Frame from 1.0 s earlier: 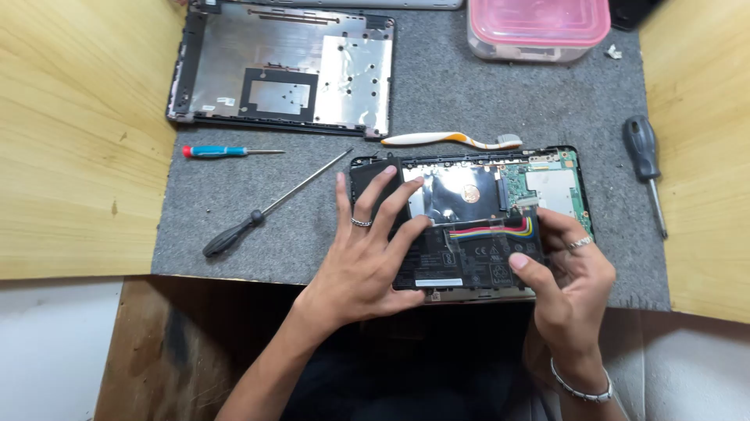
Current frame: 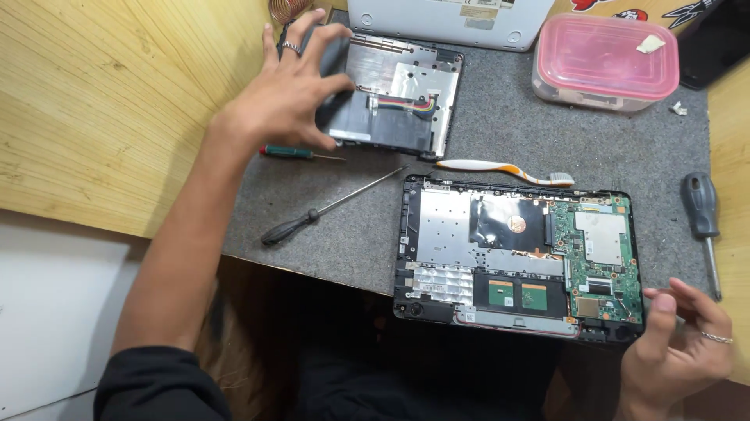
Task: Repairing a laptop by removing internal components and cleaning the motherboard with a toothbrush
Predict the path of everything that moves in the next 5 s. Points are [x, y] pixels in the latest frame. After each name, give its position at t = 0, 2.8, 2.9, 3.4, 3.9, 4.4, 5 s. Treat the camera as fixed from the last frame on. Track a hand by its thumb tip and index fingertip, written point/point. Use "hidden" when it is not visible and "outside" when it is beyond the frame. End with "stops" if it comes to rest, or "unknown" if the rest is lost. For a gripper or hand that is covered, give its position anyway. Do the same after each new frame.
black laptop battery with colored wires: [369, 119] hidden [405, 38] stops
right hand: [671, 295]/[679, 284] [667, 294]/[658, 288] [667, 295]/[658, 288] [659, 283]/[650, 283] [642, 280]/[635, 278] [648, 275]/[635, 276] [649, 281]/[639, 278]

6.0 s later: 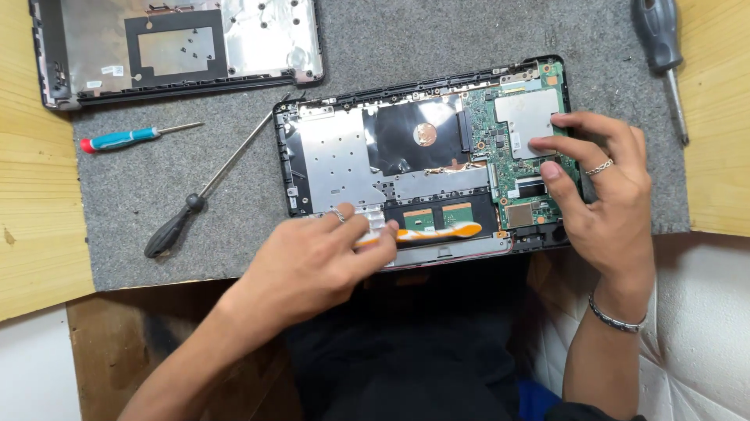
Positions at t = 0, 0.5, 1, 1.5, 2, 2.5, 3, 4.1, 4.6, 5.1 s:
orange and white toothbrush: [401, 235] [362, 206] [367, 217] [395, 208] [419, 216] [400, 206] [354, 220] [271, 236] [296, 243] [240, 265]
opened laptop with exposed motherboard: [428, 170] [426, 166] [425, 166] [427, 166] [429, 164] [428, 166] [432, 164] [437, 165] [442, 164] [446, 165]
left hand: [368, 244]/[389, 231] [321, 208]/[344, 207] [326, 224]/[357, 212] [354, 207]/[384, 204] [386, 220]/[407, 211] [374, 208]/[388, 206] [319, 230]/[350, 221] [252, 252]/[268, 230] [269, 267]/[294, 240] [221, 282]/[238, 259]

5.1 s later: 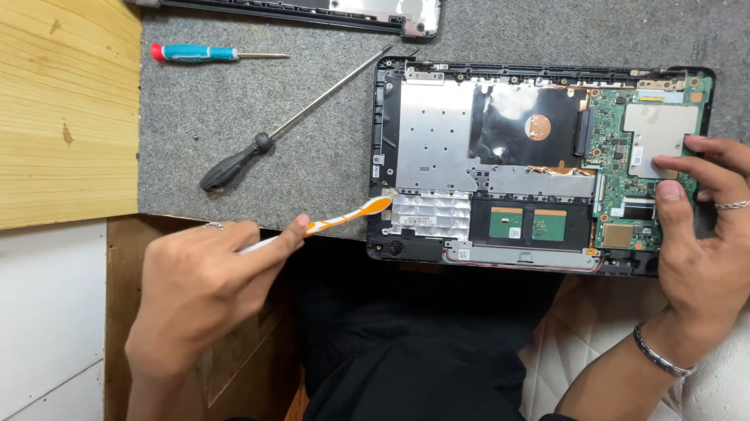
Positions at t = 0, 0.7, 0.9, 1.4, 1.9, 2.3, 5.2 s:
orange and white toothbrush: [311, 228] [329, 214] [372, 247] [337, 233] [326, 239] [313, 214] [284, 220]
left hand: [283, 241]/[311, 220] [293, 225]/[327, 210] [326, 264]/[364, 243] [305, 244]/[334, 225] [295, 249]/[324, 231] [294, 226]/[311, 209] [265, 225]/[283, 211]

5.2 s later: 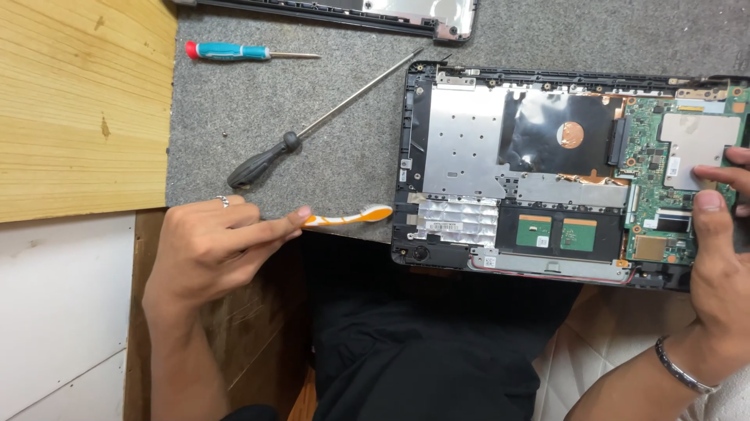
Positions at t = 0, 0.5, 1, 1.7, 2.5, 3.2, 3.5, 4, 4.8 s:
orange and white toothbrush: [311, 220] [339, 217] [331, 216] [355, 203] [377, 207] [369, 123] [362, 143] [401, 190] [415, 51]
opened laptop with exposed motherboard: hidden [565, 175] [562, 175] [566, 173] [557, 174] [556, 171] [556, 170] [549, 174] [568, 174]
left hand: [291, 225]/[310, 211] [319, 225]/[340, 210] [310, 225]/[331, 208] [334, 212]/[352, 196] [342, 210]/[369, 195] [350, 148]/[364, 124] [349, 172]/[363, 150] [373, 199]/[390, 175] [425, 102]/[365, 96]

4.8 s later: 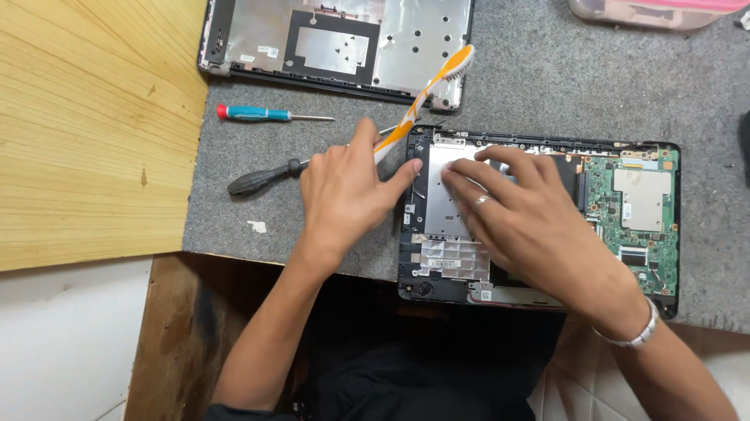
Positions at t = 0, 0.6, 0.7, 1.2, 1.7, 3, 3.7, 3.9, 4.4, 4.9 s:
orange and white toothbrush: [409, 119] [409, 107] [407, 104] [406, 110] [557, 121] [473, 204] [462, 173] [456, 198] [449, 198] [450, 202]
left hand: [418, 160]/[366, 154] [414, 147]/[375, 149] [414, 146]/[377, 150] [414, 146]/[373, 149] [453, 188]/[443, 176] [395, 146]/[403, 135] [390, 141]/[399, 123] [382, 141]/[401, 122] [380, 142]/[404, 120] [386, 144]/[403, 126]
right hand: [465, 210]/[449, 173] [456, 191]/[429, 156] [456, 190]/[431, 156] [471, 170]/[455, 153] [536, 140]/[505, 148] [493, 221]/[484, 205] [487, 206]/[471, 179] [481, 234]/[467, 204] [468, 235]/[458, 204] [468, 249]/[457, 218]

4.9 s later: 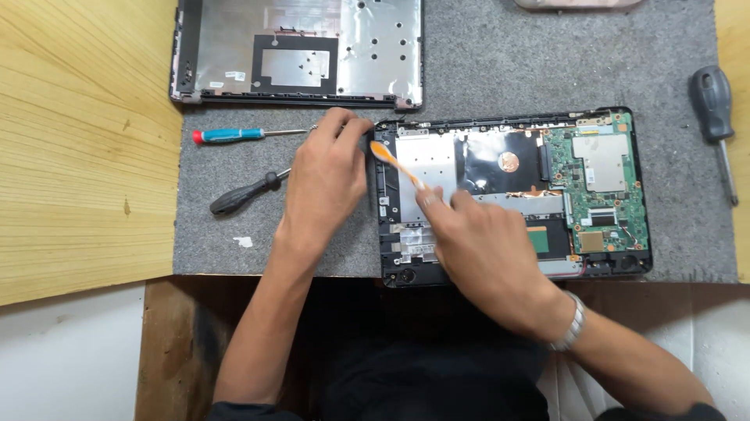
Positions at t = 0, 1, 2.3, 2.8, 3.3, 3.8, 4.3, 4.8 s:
orange and white toothbrush: [423, 189] [487, 230] [584, 249] [672, 203] [666, 187] [661, 187] stops
left hand: [354, 143]/[367, 124] [348, 146]/[367, 127] [354, 150]/[374, 123] [528, 173]/[535, 154] [516, 194]/[529, 171] [523, 199]/[556, 178] [543, 183]/[550, 179] [551, 179]/[557, 177]
right hand: [447, 232]/[432, 204] [504, 256]/[494, 234] [596, 278]/[597, 256] [674, 210]/[684, 211] [670, 190]/[678, 195] [663, 192]/[673, 195] stops

